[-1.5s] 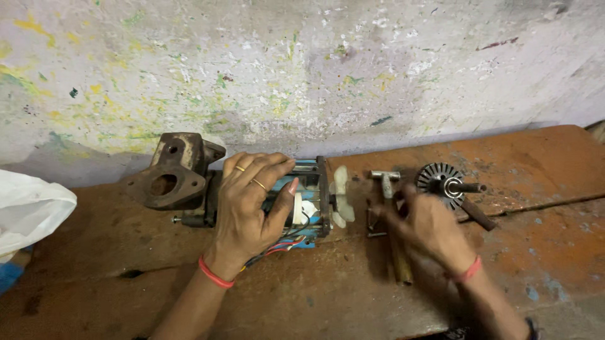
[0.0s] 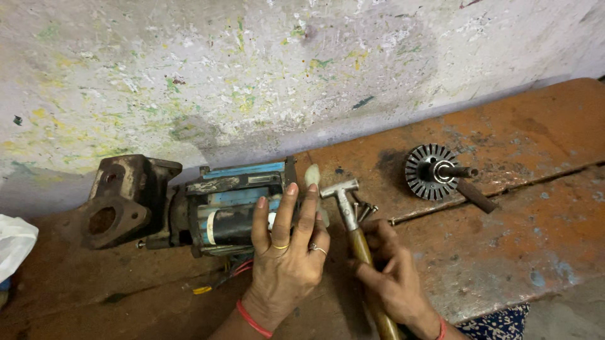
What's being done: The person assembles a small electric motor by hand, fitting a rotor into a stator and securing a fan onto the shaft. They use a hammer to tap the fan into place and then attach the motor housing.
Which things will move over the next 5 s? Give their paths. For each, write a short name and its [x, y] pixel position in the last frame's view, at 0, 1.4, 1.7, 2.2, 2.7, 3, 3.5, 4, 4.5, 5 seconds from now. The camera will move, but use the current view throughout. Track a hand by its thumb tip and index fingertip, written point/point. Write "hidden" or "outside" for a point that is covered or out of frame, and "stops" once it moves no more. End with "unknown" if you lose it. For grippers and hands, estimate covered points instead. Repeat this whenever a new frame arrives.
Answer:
blue electric motor with pump housing: [225, 210] [227, 208] [226, 211] [226, 213] [228, 214] [228, 213] [226, 213] [228, 214] [213, 222] [214, 225]
wooden-handled hammer: [365, 264] [368, 283] [364, 285] [365, 287] [361, 266] [358, 264] [359, 266] [406, 213] [410, 216] [409, 220]
left hand: [322, 228]/[315, 225] [320, 232]/[316, 219] [319, 231]/[315, 225] [319, 230]/[314, 228] [319, 229]/[314, 226] [318, 229]/[313, 227] [318, 232]/[314, 225] [322, 246]/[322, 228] [217, 262]/[179, 244] [209, 277]/[194, 252]
right hand: [357, 264]/[356, 235] [355, 286]/[357, 260] [352, 286]/[355, 259] [352, 284]/[355, 257] [348, 262]/[351, 232] [346, 260]/[347, 229] [346, 262]/[349, 235] [395, 218]/[392, 190] [407, 217]/[381, 189] [291, 262]/[297, 175]

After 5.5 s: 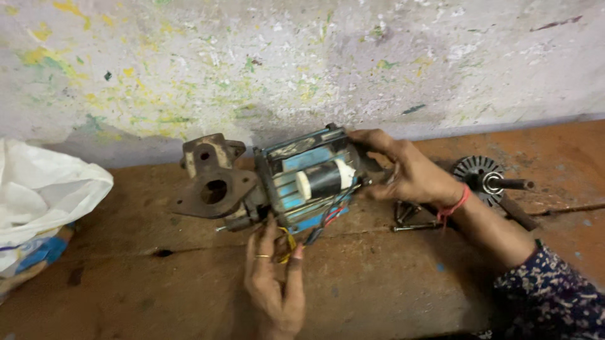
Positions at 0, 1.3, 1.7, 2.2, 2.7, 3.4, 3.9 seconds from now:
left hand: [293, 251]/[271, 219] [309, 239]/[297, 249] [312, 242]/[300, 251] [237, 246]/[241, 258] [234, 241]/[241, 258] [237, 245]/[246, 247] [231, 247]/[234, 244]
right hand: [362, 198]/[349, 134] [371, 168]/[377, 178] stops

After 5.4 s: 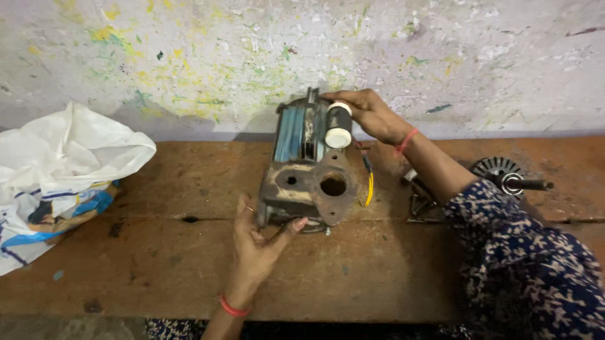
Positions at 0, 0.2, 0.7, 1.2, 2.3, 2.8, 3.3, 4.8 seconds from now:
blue electric motor with pump housing: [306, 159] [304, 160] [317, 175] [323, 176] [318, 176] stops
left hand: [299, 223]/[277, 195] [306, 224]/[284, 204] [340, 232]/[314, 217] [344, 233]/[320, 217] [340, 234]/[310, 207] stops
right hand: [336, 111]/[322, 98] [336, 89]/[332, 82] [360, 229]/[367, 211] [370, 221]/[379, 219] [368, 214]/[369, 228] [369, 219]/[380, 213] [371, 214]/[373, 222] [354, 236]/[359, 236]

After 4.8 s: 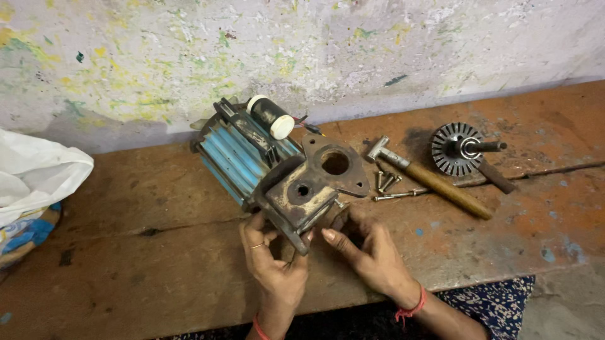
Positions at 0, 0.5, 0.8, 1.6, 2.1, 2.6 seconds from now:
blue electric motor with pump housing: [277, 169] [279, 170] [284, 169] [278, 178] [278, 178] [295, 177]
left hand: [311, 230]/[270, 207] [315, 229]/[272, 208] [308, 236]/[270, 213] [315, 234]/[261, 213] [316, 233]/[274, 220] [338, 219]/[282, 209]
right hand: [326, 233]/[332, 231] [340, 207]/[346, 217] [343, 208]/[346, 214] [335, 235]/[334, 218] [337, 229]/[335, 245] [358, 207]/[360, 208]

